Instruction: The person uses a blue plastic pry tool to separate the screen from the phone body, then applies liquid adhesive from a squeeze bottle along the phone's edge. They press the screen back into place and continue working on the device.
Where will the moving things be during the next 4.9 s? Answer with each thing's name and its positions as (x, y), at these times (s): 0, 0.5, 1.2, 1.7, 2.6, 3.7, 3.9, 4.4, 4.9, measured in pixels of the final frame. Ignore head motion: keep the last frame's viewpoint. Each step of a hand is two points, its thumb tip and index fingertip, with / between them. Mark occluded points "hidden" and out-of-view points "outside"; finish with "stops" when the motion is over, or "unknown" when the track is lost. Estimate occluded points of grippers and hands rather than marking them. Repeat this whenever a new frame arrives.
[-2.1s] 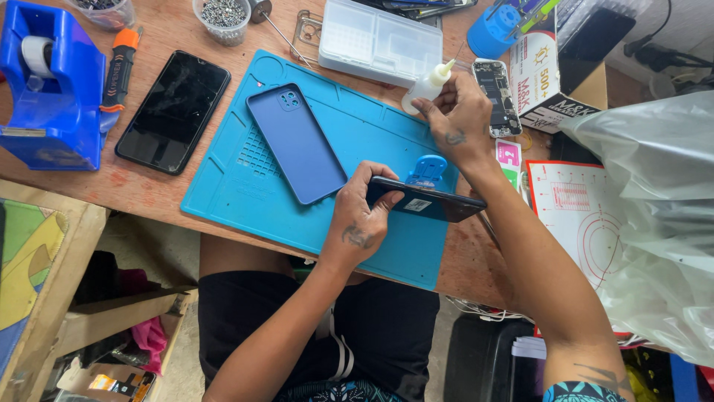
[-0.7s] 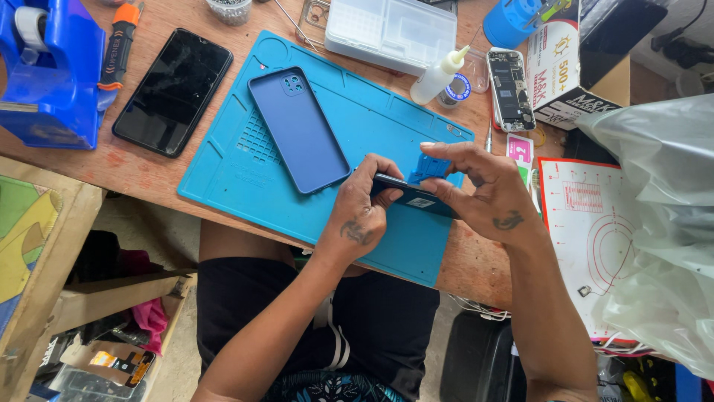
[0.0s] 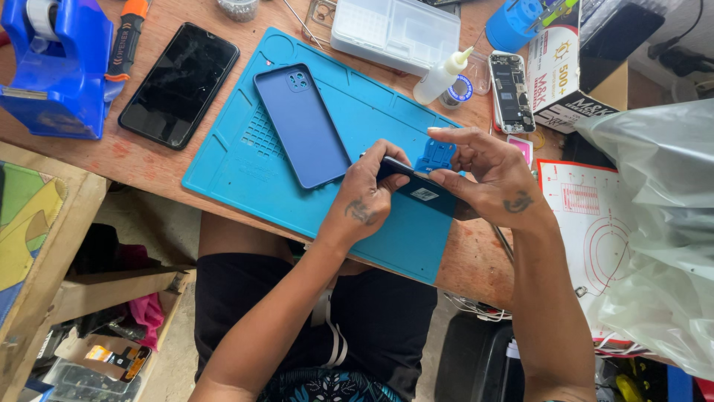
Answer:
dark blue smartphone with white sticker: (426, 190) (427, 191) (427, 191) (428, 191) (435, 194) (454, 184) (449, 178) (443, 178) (442, 177)
small blue plastic pry tool: (436, 155) (437, 154) (435, 158) (436, 157) (446, 133) (450, 129) stops
left hand: (396, 181)/(404, 167) (405, 184)/(402, 163) (407, 175)/(400, 171) (409, 170)/(398, 167) (407, 170)/(399, 173) (446, 177)/(457, 144) (441, 162)/(447, 94) (434, 161)/(443, 105) (431, 162)/(436, 105)
right hand: (433, 180)/(433, 135) (434, 179)/(433, 134) (431, 181)/(431, 136) (429, 182)/(430, 137) (441, 142)/(448, 108) (458, 199)/(437, 182) (446, 195)/(426, 165) (433, 192)/(430, 142) (435, 196)/(434, 138)

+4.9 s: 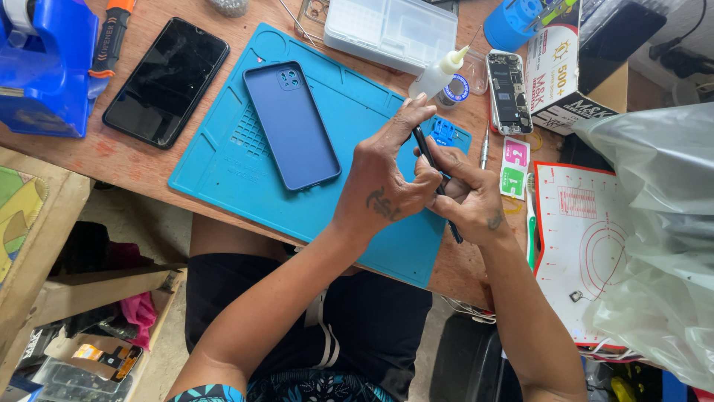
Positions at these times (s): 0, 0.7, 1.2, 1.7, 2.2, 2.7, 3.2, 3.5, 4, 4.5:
dark blue smartphone with white sticker: (436, 181) (435, 184) (435, 184) (433, 168) (429, 170) (428, 169) (429, 170) (431, 170) (431, 170) (440, 173)
left hand: (424, 166)/(430, 107) (424, 159)/(426, 120) (415, 149)/(425, 106) (408, 149)/(411, 116) (408, 146)/(415, 111) (405, 137)/(410, 100) (413, 150)/(438, 112) (411, 156)/(440, 125) (416, 149)/(440, 110) (426, 175)/(446, 111)
right hand: (429, 199)/(429, 141) (425, 202)/(428, 144) (424, 202)/(432, 141) (415, 200)/(432, 138) stops

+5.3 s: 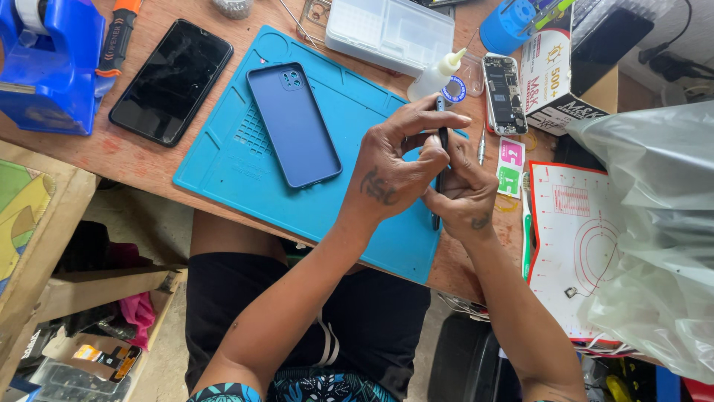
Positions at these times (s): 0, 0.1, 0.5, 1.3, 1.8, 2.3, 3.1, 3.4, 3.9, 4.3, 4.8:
dark blue smartphone with white sticker: (441, 165) (440, 164) (441, 167) (437, 167) (435, 172) (419, 188) (427, 188) stops
left hand: (436, 146)/(459, 119) (434, 145)/(457, 122) (431, 148)/(452, 129) (430, 142)/(445, 122) (421, 139)/(441, 125) (402, 151)/(409, 138) (415, 163)/(425, 136) (418, 171)/(430, 142) (410, 164)/(433, 123) (417, 170)/(429, 126) (413, 161)/(431, 120)
right hand: (421, 189)/(433, 135) (419, 191)/(437, 132) (420, 189)/(442, 130) (418, 191)/(440, 131) (416, 192)/(434, 133) (404, 202)/(406, 146) (410, 198)/(420, 145) stops

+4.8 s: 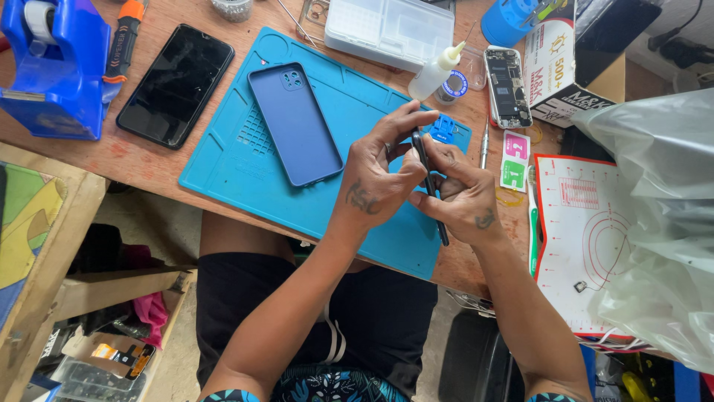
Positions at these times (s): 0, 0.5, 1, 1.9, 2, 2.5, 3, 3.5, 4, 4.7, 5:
dark blue smartphone with white sticker: (430, 181) (429, 185) (431, 185) (427, 187) (422, 187) (460, 183) (461, 185) (410, 166) (392, 162) stops
left hand: (413, 156)/(431, 114) (426, 166)/(439, 123) (414, 153)/(432, 117) (445, 164)/(433, 91) (457, 169)/(445, 96) (462, 202)/(484, 138) (450, 220)/(447, 140) (415, 186)/(415, 133) (392, 166)/(408, 139) (403, 181)/(408, 145) (406, 185)/(407, 148)
right hand: (415, 196)/(423, 141) (414, 200)/(425, 143) (414, 202)/(423, 144) (406, 209)/(454, 124) (401, 218)/(436, 141) (410, 219)/(445, 161) (475, 205)/(492, 156) (453, 226)/(456, 177) (419, 227)/(418, 192) (419, 227)/(416, 197) (420, 229)/(416, 199)

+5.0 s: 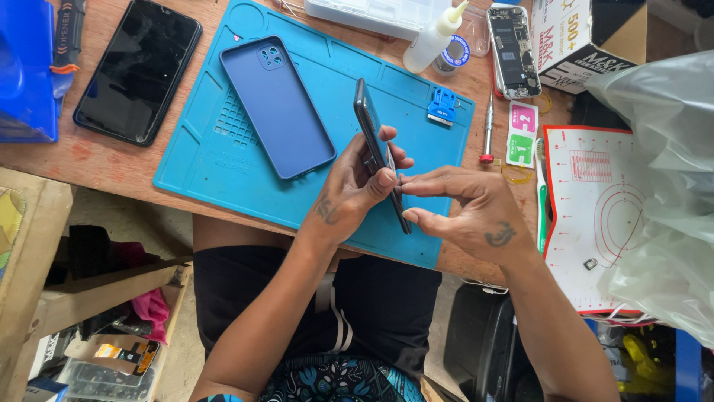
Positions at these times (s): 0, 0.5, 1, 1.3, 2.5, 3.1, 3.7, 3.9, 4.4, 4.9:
dark blue smartphone with white sticker: (382, 154) (378, 152) (376, 151) (369, 152) (358, 149) (362, 151) (360, 151) (356, 150) (344, 135) (344, 129)
translucent squeeze bottle with needle tip: (432, 39) (432, 39) (432, 39) (432, 39) (432, 39) (432, 39) (432, 39) (432, 39) (433, 41) (472, 194)
left hand: (392, 177)/(394, 131) (395, 176)/(388, 133) (400, 207)/(366, 117) (397, 209)/(381, 140) (394, 203)/(362, 126) (397, 200)/(368, 130) (400, 200)/(376, 149) (396, 187)/(357, 125) (386, 176)/(327, 100) (383, 172)/(328, 97)
right hand: (412, 220)/(406, 189) (411, 216)/(411, 171) (410, 211)/(423, 169) (402, 213)/(415, 172) (401, 214)/(403, 182) (407, 219)/(408, 179) (412, 223)/(406, 184) (410, 221)/(400, 182) (409, 63)/(443, 30) (456, 210)/(465, 161)

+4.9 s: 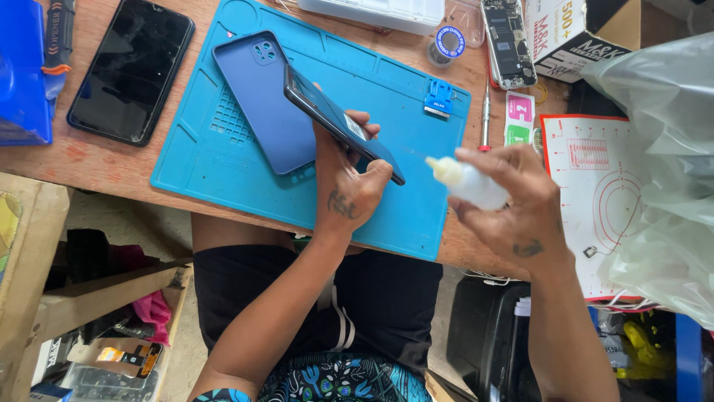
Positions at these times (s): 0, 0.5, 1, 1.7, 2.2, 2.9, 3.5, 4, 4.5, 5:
translucent squeeze bottle with needle tip: (471, 184) (473, 215) (474, 217) (442, 37) (421, 30) stops
left hand: (382, 166)/(325, 92) (383, 170)/(324, 92) (384, 171)/(324, 94) (385, 169)/(324, 91) (384, 167)/(354, 110) (386, 165)/(361, 117) (390, 160)/(364, 118) (390, 162)/(363, 116) (389, 164)/(362, 109) (392, 158)/(364, 116)
right hand: (456, 201)/(463, 152) (463, 229)/(465, 183) (467, 231)/(465, 183) (417, 58)/(449, 26) (393, 48)/(430, 13) (401, 181)/(393, 153) (392, 181)/(386, 135) (399, 182)/(387, 130) (404, 186)/(401, 143) (402, 182)/(396, 138)

